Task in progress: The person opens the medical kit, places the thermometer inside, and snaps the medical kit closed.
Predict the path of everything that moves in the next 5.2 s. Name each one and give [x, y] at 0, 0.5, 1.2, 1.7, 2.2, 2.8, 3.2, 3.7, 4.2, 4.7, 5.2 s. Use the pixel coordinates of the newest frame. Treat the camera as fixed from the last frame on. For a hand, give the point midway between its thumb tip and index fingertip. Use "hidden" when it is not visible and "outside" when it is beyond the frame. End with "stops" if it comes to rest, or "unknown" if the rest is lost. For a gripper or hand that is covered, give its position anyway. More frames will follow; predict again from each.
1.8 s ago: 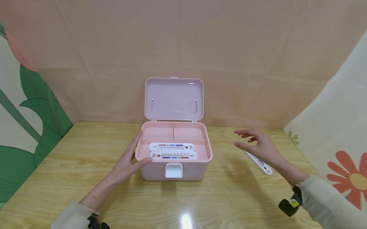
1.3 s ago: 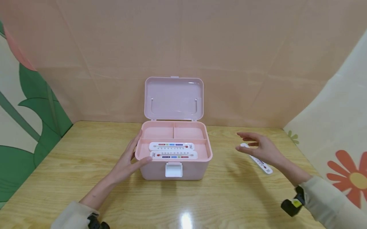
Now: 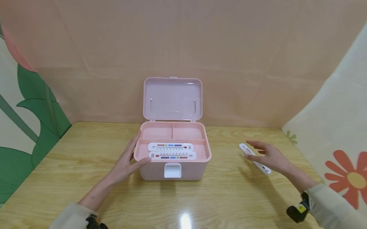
right hand: [253, 148] [256, 151] [259, 153] [260, 157] [261, 158] [261, 160] [261, 161] [262, 160] [263, 158] stops

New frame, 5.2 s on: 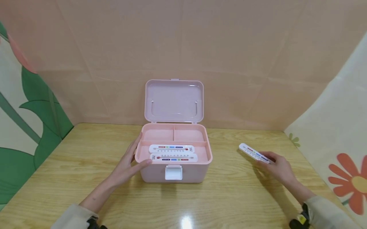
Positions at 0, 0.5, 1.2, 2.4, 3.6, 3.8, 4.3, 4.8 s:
white thermometer: [256, 155] [254, 153] [250, 153] [246, 145] [239, 139] [236, 137] [229, 134] [222, 133]
right hand: [264, 158] [263, 157] [259, 156] [255, 148] [249, 143] [247, 141] [239, 138] [231, 136]

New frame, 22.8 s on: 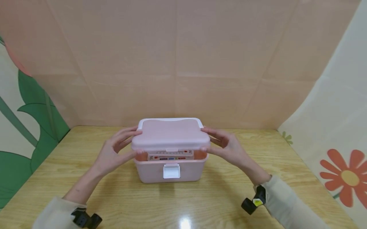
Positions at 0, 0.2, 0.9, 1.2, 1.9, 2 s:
left hand: [146, 142] [147, 144] [148, 149] [149, 150] stops
right hand: [209, 141] [209, 142] [209, 146] [209, 148] stops

